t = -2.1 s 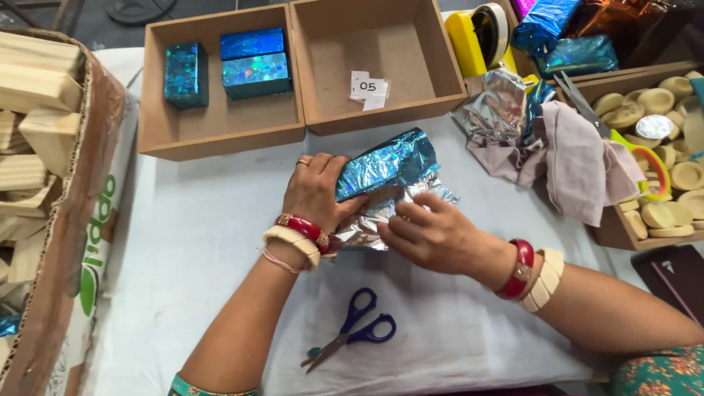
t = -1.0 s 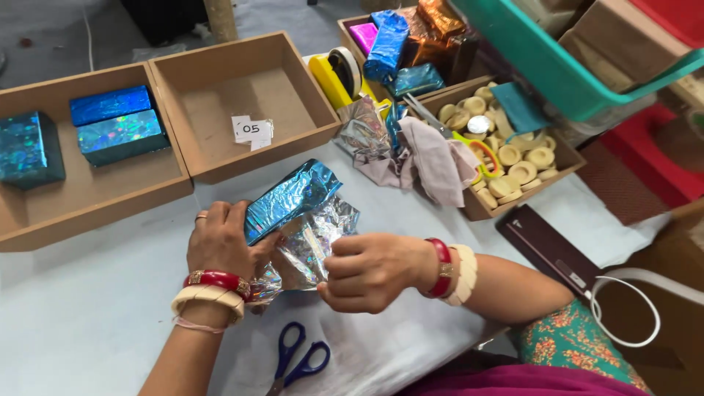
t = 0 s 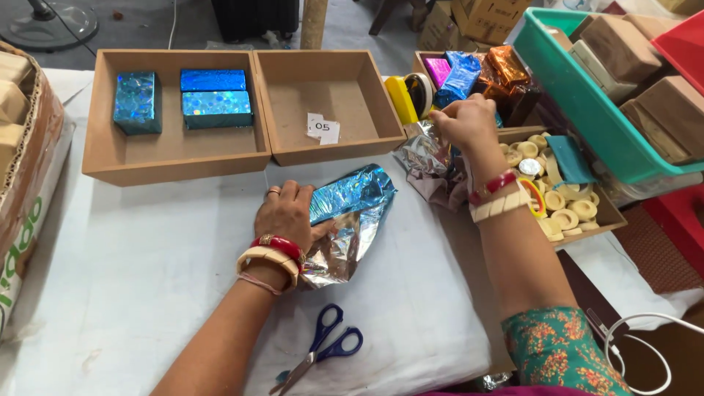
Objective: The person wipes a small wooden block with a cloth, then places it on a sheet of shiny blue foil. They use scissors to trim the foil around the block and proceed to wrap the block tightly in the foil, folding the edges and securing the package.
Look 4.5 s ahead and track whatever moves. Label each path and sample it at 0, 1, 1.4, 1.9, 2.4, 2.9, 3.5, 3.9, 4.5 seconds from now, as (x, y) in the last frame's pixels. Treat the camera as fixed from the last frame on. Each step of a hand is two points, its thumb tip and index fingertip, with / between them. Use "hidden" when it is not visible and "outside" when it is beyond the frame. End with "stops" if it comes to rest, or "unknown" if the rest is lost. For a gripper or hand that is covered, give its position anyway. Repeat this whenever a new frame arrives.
left hand: (330, 228)/(310, 192) (329, 226)/(309, 191) (329, 225)/(308, 188) (328, 221)/(303, 190) (327, 214)/(294, 192) (328, 212)/(296, 189) (329, 207)/(298, 183) (326, 200)/(296, 181) (334, 207)/(303, 183)
right hand: (432, 113)/(442, 115) (456, 124)/(453, 134) (444, 144)/(440, 151) (395, 174)/(388, 180) (340, 209)/(337, 217) (340, 200)/(339, 209) (337, 196)/(344, 210) (347, 195)/(348, 207) (345, 201)/(340, 206)

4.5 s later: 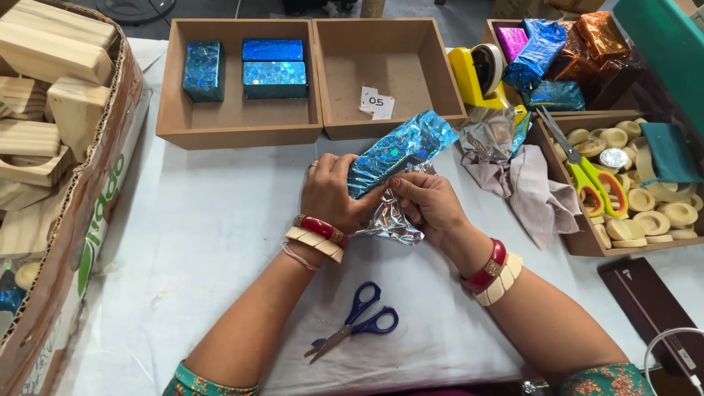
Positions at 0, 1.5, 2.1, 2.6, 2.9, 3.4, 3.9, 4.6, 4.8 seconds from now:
left hand: (385, 186)/(355, 159) (369, 188)/(345, 169) (357, 193)/(333, 163) (383, 231)/(367, 174) (372, 245)/(353, 171) (405, 274)/(393, 232) (377, 223)/(374, 216) (369, 185)/(360, 184) (371, 198)/(362, 193)
right hand: (397, 180)/(391, 184) (414, 194)/(402, 165) (393, 242)/(393, 237) (402, 283)/(406, 273) (406, 230)/(399, 166) (437, 219)/(426, 191) (430, 219)/(401, 197) (419, 220)/(410, 195) (419, 205)/(420, 202)

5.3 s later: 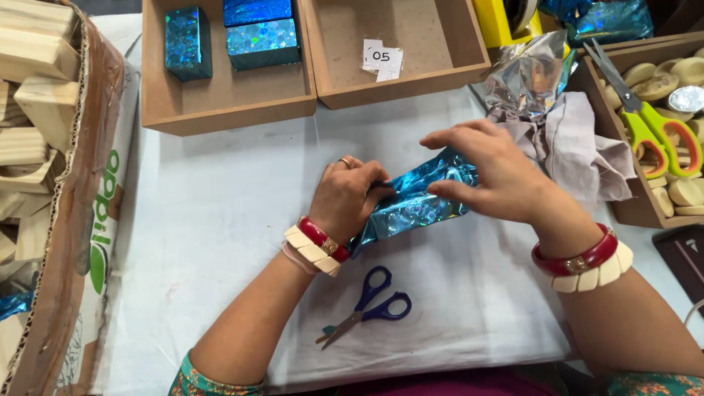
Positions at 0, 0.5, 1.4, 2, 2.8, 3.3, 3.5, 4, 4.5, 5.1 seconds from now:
left hand: (391, 191)/(384, 185) (400, 204)/(392, 202) (376, 178)/(363, 172) (365, 165)/(348, 167) (402, 219)/(406, 186) (400, 224)/(406, 177) (399, 226)/(407, 175) (406, 225)/(407, 171) (399, 222)/(400, 171) (396, 217)/(393, 173)
right hand: (434, 191)/(428, 142) (438, 244)/(407, 186) (415, 180)/(416, 169) (420, 167)/(421, 168) (421, 170)/(424, 171) (422, 169)/(423, 170) (420, 168)/(422, 170) (417, 171)/(422, 171) (460, 180)/(448, 152) (472, 179)/(466, 171)

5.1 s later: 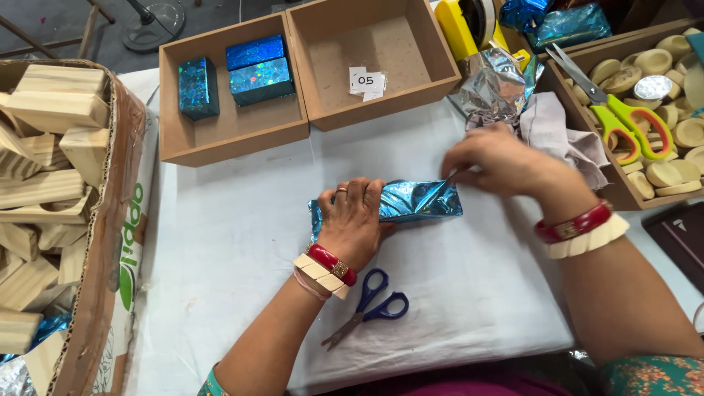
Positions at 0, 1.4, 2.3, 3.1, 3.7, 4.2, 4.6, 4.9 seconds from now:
left hand: (389, 226)/(380, 184) (292, 160)/(283, 165) (377, 222)/(362, 190) (373, 221)/(368, 205) (363, 206)/(366, 207) (373, 212)/(362, 206) stops
right hand: (454, 183)/(448, 176) (406, 186)/(398, 161) (391, 211)/(386, 180) (392, 224)/(384, 184) (398, 213)/(404, 207) (401, 202)/(409, 195) (403, 207)/(411, 202) (403, 205)/(414, 200)

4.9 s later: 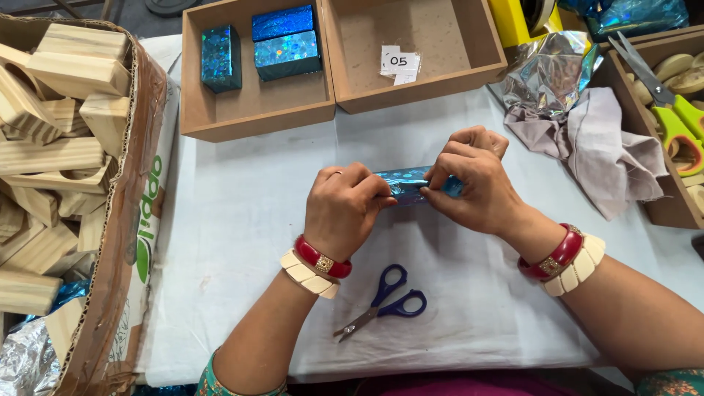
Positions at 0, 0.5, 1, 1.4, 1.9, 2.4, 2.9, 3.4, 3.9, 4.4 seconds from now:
left hand: (394, 198)/(383, 192) (391, 198)/(379, 183) (386, 190)/(399, 176) (393, 195)/(396, 191) (389, 202)/(394, 183) (378, 197)/(376, 178) (374, 190)/(369, 168) (370, 185)/(366, 168) (377, 195)/(375, 179) (387, 194)/(377, 169)
right hand: (425, 196)/(439, 192) (424, 195)/(440, 193) (424, 196)/(438, 190) (426, 193)/(442, 183) (430, 188)/(443, 179) (454, 176)/(446, 148) (448, 170)/(435, 123) (466, 135)/(455, 101) (436, 191)/(423, 140) (467, 136)/(457, 134)

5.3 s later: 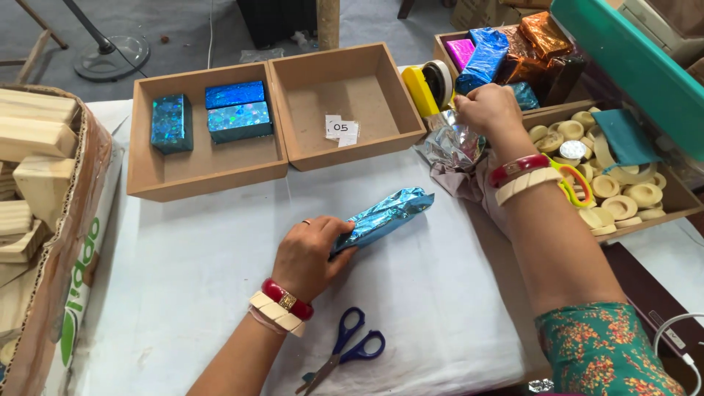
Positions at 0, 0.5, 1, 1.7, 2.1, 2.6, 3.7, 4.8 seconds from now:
left hand: (352, 249)/(348, 228) (349, 249)/(343, 228) (349, 249)/(344, 228) (351, 250)/(344, 221) (351, 250)/(342, 224) (352, 254)/(342, 228) (352, 256)/(345, 228) (316, 226)/(312, 221)
right hand: (457, 97)/(463, 106) (459, 102)/(462, 110) (467, 130)/(470, 137) (406, 184)/(406, 179) (363, 223)/(357, 220) (359, 222)/(354, 217) (368, 222)/(363, 206) (389, 240)/(380, 210)

